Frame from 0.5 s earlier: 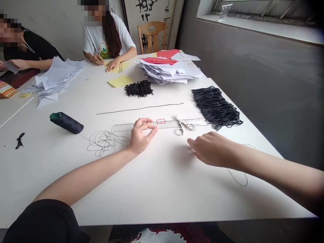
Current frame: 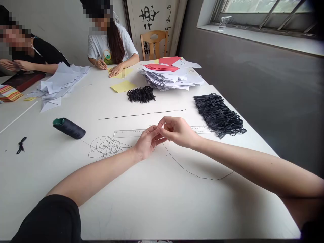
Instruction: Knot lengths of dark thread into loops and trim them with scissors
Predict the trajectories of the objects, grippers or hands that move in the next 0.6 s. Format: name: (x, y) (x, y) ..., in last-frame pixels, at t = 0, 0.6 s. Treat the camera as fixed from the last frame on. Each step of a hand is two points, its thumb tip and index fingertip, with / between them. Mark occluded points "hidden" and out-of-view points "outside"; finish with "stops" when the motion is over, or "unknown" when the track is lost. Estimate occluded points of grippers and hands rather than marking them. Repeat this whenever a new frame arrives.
long thin dark thread: (161, 138) (157, 131)
left hand: (163, 129)/(163, 132) (156, 128)/(155, 136)

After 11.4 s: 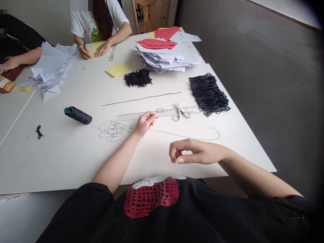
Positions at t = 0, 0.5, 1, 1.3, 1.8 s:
long thin dark thread: (153, 120) (154, 121) (153, 119) (150, 114) (149, 112)
left hand: (157, 115)/(156, 118) (157, 116)/(156, 119) (155, 114)/(155, 117) (150, 110)/(149, 115) (150, 110)/(150, 116)
right hand: (176, 164)/(175, 165) (211, 198)/(209, 201) (181, 151)/(179, 154) (151, 111)/(153, 114) (150, 110)/(152, 117)

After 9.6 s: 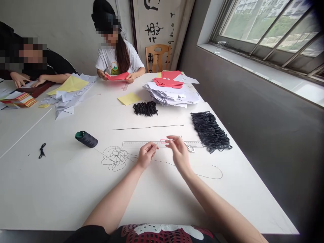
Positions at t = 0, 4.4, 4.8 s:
right hand: (167, 141)/(166, 138) (171, 137)/(167, 135) (158, 146)/(154, 143)

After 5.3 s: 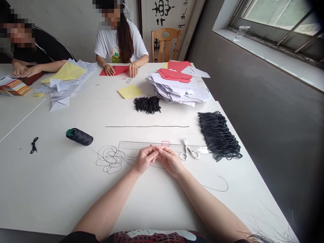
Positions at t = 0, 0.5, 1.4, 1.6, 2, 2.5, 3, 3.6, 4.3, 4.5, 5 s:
long thin dark thread: (158, 151) (158, 152) (159, 153) (160, 155) (155, 153) (158, 153) (160, 155) (163, 162) (164, 166) (162, 160) (163, 164)
left hand: (159, 150)/(163, 152) (159, 151)/(160, 156) (158, 151)/(155, 157) (159, 153)/(154, 159) (156, 151)/(152, 157) (158, 153)/(155, 159) (162, 156)/(159, 162) (162, 163)/(162, 167) (161, 169)/(156, 175) (158, 158)/(161, 154) (166, 166)/(169, 166)
right hand: (160, 149)/(157, 151) (159, 151)/(155, 150) (167, 149)/(165, 151) (186, 143)/(184, 142) (182, 143)/(182, 137) (161, 154)/(157, 156) (162, 153)/(161, 157) (174, 147)/(175, 149) (187, 141)/(187, 144) (177, 146)/(178, 150) (167, 152)/(170, 158)

